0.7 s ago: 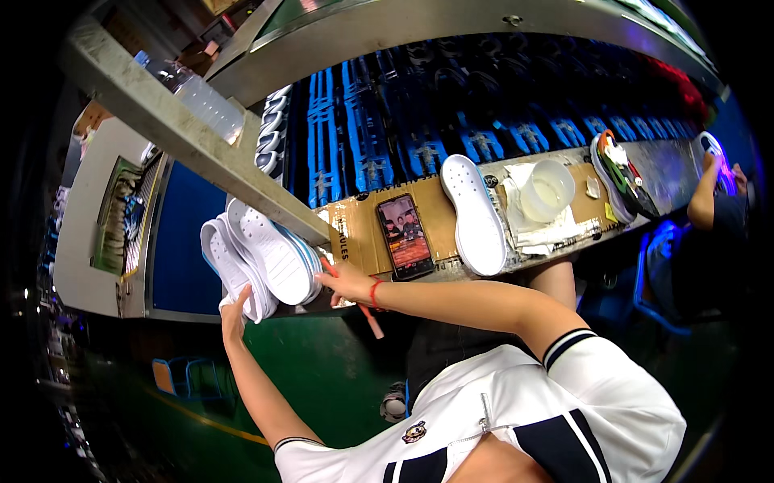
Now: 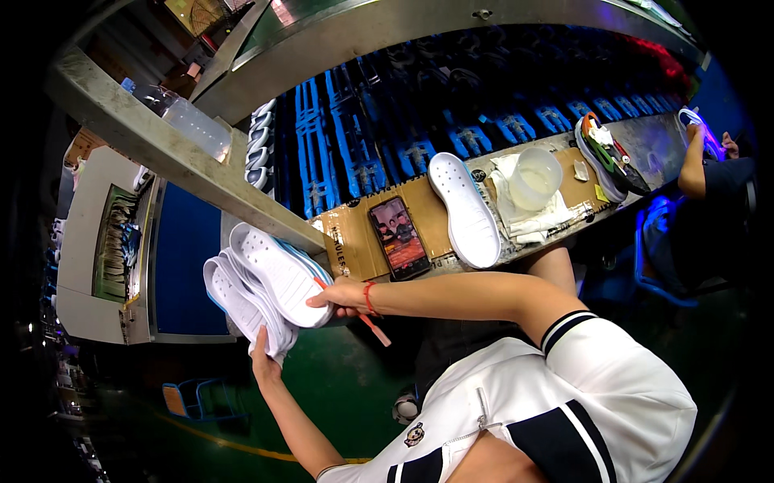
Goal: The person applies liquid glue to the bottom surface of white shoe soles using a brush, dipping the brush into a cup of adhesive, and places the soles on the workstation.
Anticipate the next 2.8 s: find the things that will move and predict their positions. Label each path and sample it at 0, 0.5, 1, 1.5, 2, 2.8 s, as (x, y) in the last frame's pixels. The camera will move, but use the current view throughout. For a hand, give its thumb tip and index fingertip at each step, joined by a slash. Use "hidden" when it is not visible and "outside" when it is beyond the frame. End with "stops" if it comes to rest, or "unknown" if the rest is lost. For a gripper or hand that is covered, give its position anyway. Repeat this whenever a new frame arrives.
stack of white shoe soles: (246, 304) (303, 355) (336, 264) (327, 253) (324, 222) (324, 222)
stack of white shoe soles: (282, 274) (369, 295) (477, 202) (466, 195) (467, 198) (473, 237)
red-handled glue brush: (360, 316) (487, 311) (546, 270) (524, 270) (519, 250) (530, 240)
left hand: (264, 329)/(265, 321) (333, 389)/(314, 365) (345, 310)/(337, 296) (335, 289)/(316, 285) (409, 179)/(384, 150) (405, 106)/(412, 95)
right hand: (309, 304)/(325, 309) (437, 315)/(434, 309) (520, 251)/(509, 246) (501, 246)/(494, 244) (495, 251)/(502, 217) (516, 236)/(509, 220)

